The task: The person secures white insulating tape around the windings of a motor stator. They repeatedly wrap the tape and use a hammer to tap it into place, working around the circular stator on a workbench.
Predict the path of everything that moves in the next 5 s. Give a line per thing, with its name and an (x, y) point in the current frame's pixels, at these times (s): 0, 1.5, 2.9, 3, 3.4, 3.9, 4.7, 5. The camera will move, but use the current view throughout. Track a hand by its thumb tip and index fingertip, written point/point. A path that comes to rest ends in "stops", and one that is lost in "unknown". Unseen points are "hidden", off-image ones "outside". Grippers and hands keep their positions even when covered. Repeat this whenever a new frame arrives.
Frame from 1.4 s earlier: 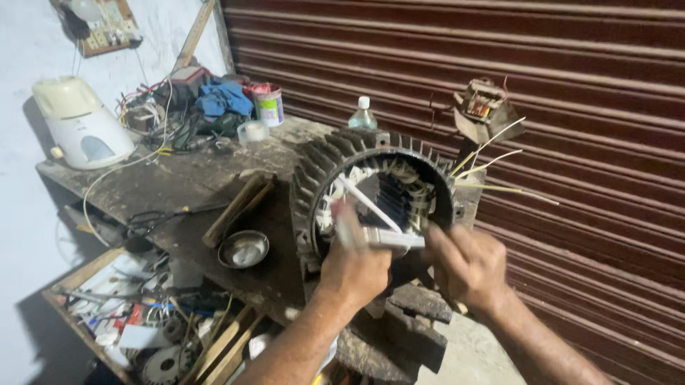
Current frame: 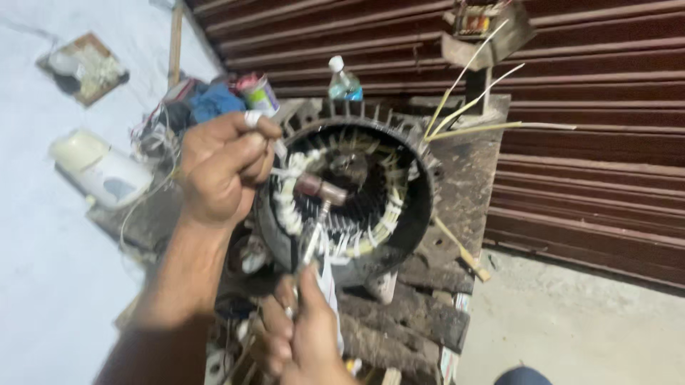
small metal-handled hammer: (311, 246) (316, 250) (465, 228) stops
white insulating tape strip: (324, 273) (324, 270) (325, 303) (325, 307) (324, 296) (330, 297) (330, 291) (328, 289)
left hand: (257, 139)/(277, 133) (250, 143)/(269, 135) (300, 251)/(303, 220) (302, 290)/(304, 262) (288, 290)/(285, 283) (295, 283)/(291, 279) (294, 278)/(289, 274) (292, 256)/(300, 235)
right hand: (321, 261)/(286, 298) (326, 257)/(293, 299) (507, 185)/(511, 180) (456, 212)/(455, 208) (322, 239)/(317, 236) (315, 244)/(310, 249) stops

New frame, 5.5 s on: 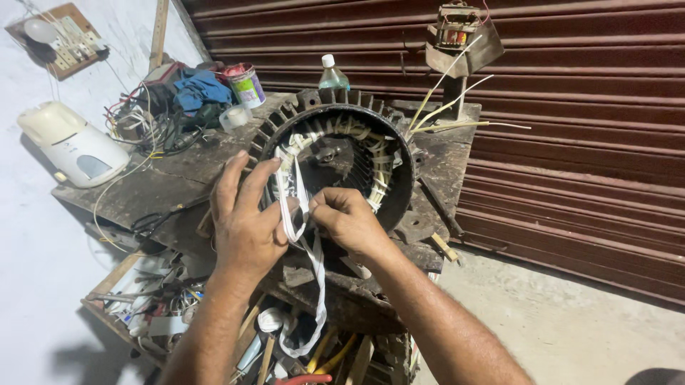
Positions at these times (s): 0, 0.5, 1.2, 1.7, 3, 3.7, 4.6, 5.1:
left hand: (295, 211)/(295, 202) (303, 204)/(296, 196) (294, 198)/(288, 196) (293, 197)/(293, 197) (291, 195)/(285, 192) (284, 200)/(284, 196) (289, 147)/(288, 140) (300, 166)/(290, 160)
right hand: (311, 209)/(310, 218) (311, 206)/(311, 217) (315, 187)/(311, 191) (298, 152)/(303, 145) (296, 156)/(301, 149) (314, 151)/(309, 150) (317, 129)/(313, 134) (334, 146)/(324, 131)

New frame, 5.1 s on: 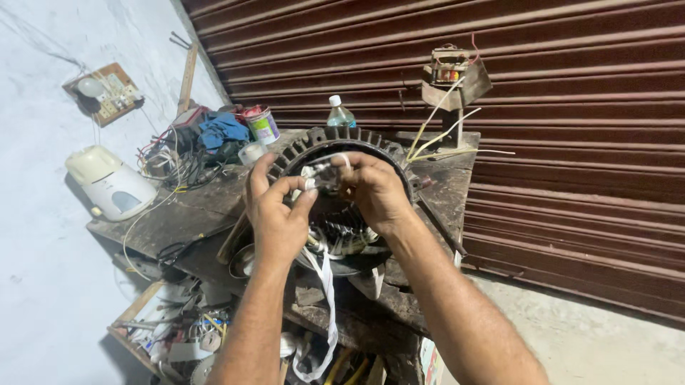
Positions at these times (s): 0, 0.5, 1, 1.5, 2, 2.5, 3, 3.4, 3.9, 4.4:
small metal-handled hammer: (439, 224) (439, 224) (439, 224) (439, 224) (439, 224) (439, 224) (439, 224) (443, 234) (488, 220) (354, 255)
white insulating tape strip: (325, 274) (324, 275) (326, 279) (323, 279) (322, 286) (331, 295) (334, 304) (334, 304) (328, 267) (314, 237)
left hand: (313, 196)/(304, 191) (310, 190)/(304, 188) (311, 189)/(303, 192) (311, 180)/(299, 188) (304, 193)/(296, 177) (322, 218)/(330, 197) (351, 219)/(357, 211) (354, 226)/(354, 222) (348, 180)/(358, 184) (318, 135)/(327, 127)
right hand: (342, 178)/(334, 165) (352, 186)/(348, 173) (361, 176)/(360, 167) (374, 215)/(376, 224) (362, 221)/(361, 230) (376, 176)/(374, 183) (458, 203)/(471, 195) (448, 217)/(453, 213) (494, 228)/(471, 240) (361, 261)/(330, 277)

